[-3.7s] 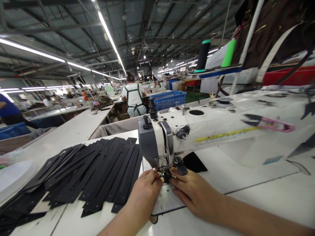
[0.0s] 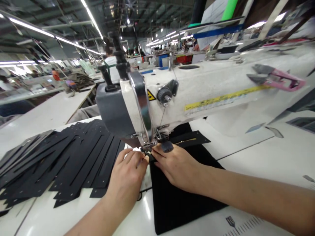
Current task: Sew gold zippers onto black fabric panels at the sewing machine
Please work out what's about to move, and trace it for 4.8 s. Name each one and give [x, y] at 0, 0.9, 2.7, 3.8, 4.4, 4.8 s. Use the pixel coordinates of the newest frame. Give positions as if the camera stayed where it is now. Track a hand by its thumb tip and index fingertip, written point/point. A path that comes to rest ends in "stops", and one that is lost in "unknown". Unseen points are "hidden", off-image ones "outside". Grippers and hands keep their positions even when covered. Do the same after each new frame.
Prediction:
black fabric panel with gold zipper and slotted trim: [185, 174] [180, 171] [191, 209] [192, 195] [191, 201] [187, 195]
left hand: [144, 163]/[149, 161] [144, 157]/[145, 161] [143, 226]/[154, 233] [146, 180]/[151, 178] [145, 179]/[155, 170] [144, 177]/[154, 166]
right hand: [156, 163]/[151, 155] [155, 159]/[150, 157] [180, 150]/[176, 146] [176, 144]/[175, 143] unknown

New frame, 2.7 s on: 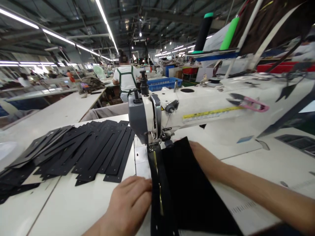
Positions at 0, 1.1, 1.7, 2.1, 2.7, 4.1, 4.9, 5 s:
black fabric panel with gold zipper and slotted trim: [183, 190] [185, 184] [184, 187] [182, 184] [180, 177] [178, 160] [171, 153] [171, 150]
left hand: [149, 195]/[156, 201] [150, 170]/[154, 169] [149, 169]/[157, 163] [149, 167]/[157, 160] [147, 173]/[156, 163] [151, 171]/[158, 168] [148, 166]/[155, 162] [150, 171]/[158, 162]

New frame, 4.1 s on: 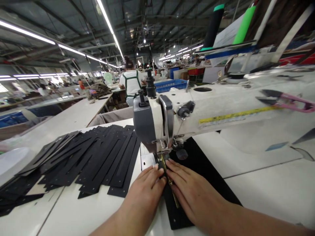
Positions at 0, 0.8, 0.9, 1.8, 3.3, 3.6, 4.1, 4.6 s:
black fabric panel with gold zipper and slotted trim: [194, 174] [184, 164] [183, 160] [185, 160] [186, 163] [186, 157] [185, 153] [181, 153]
left hand: [162, 186]/[169, 182] [157, 179]/[165, 174] [160, 185]/[168, 175] [158, 184]/[170, 176] [161, 189]/[167, 186] [158, 180]/[165, 178] [155, 177]/[162, 173] [159, 170]/[162, 172]
right hand: [176, 183]/[164, 171] [169, 162]/[166, 162] [168, 161]/[169, 161] unknown

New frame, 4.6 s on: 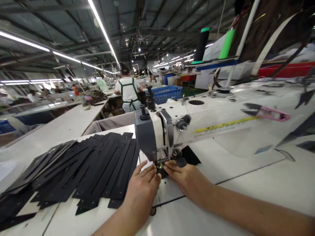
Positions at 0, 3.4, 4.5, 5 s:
black fabric panel with gold zipper and slotted trim: [181, 159] [201, 191] [197, 191] [193, 186]
left hand: [161, 178]/[163, 179] [170, 198]/[176, 195] [162, 178]/[164, 176] [160, 172]/[162, 173]
right hand: [171, 171]/[163, 171] [192, 147]/[193, 148] [171, 172]/[166, 170] [170, 170]/[164, 170]

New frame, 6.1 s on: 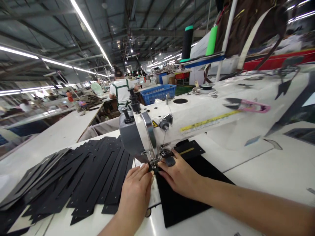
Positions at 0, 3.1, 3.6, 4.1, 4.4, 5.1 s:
black fabric panel with gold zipper: hidden outside outside [228, 220] [231, 219] outside
right hand: [161, 170]/[157, 166] outside [284, 199]/[268, 207] [254, 213]/[246, 206] [254, 210]/[258, 219] unknown

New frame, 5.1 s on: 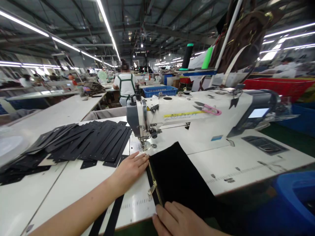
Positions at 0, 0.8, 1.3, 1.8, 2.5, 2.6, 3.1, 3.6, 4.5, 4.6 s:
black fabric panel with gold zipper: [177, 182] [171, 179] [172, 183] [172, 185] [173, 176] [173, 171] [175, 161] [173, 167] [166, 166] [166, 163]
black slotted trim strip: [112, 203] [111, 199] [118, 196] [133, 183] [152, 175] [152, 172] [156, 157] [156, 167] [149, 167] [148, 165]
left hand: [143, 167]/[151, 165] outside/[118, 174] [110, 201]/[119, 186] [126, 174]/[134, 162] [143, 171]/[150, 164] [143, 172]/[149, 165] unknown
right hand: [165, 224]/[156, 222] [155, 204]/[152, 158] [155, 173]/[148, 161] [156, 173]/[149, 163] [159, 170]/[151, 158] [158, 170]/[150, 158] [156, 168]/[148, 161] [155, 170]/[152, 158] [158, 170]/[146, 158] [156, 166]/[144, 155]

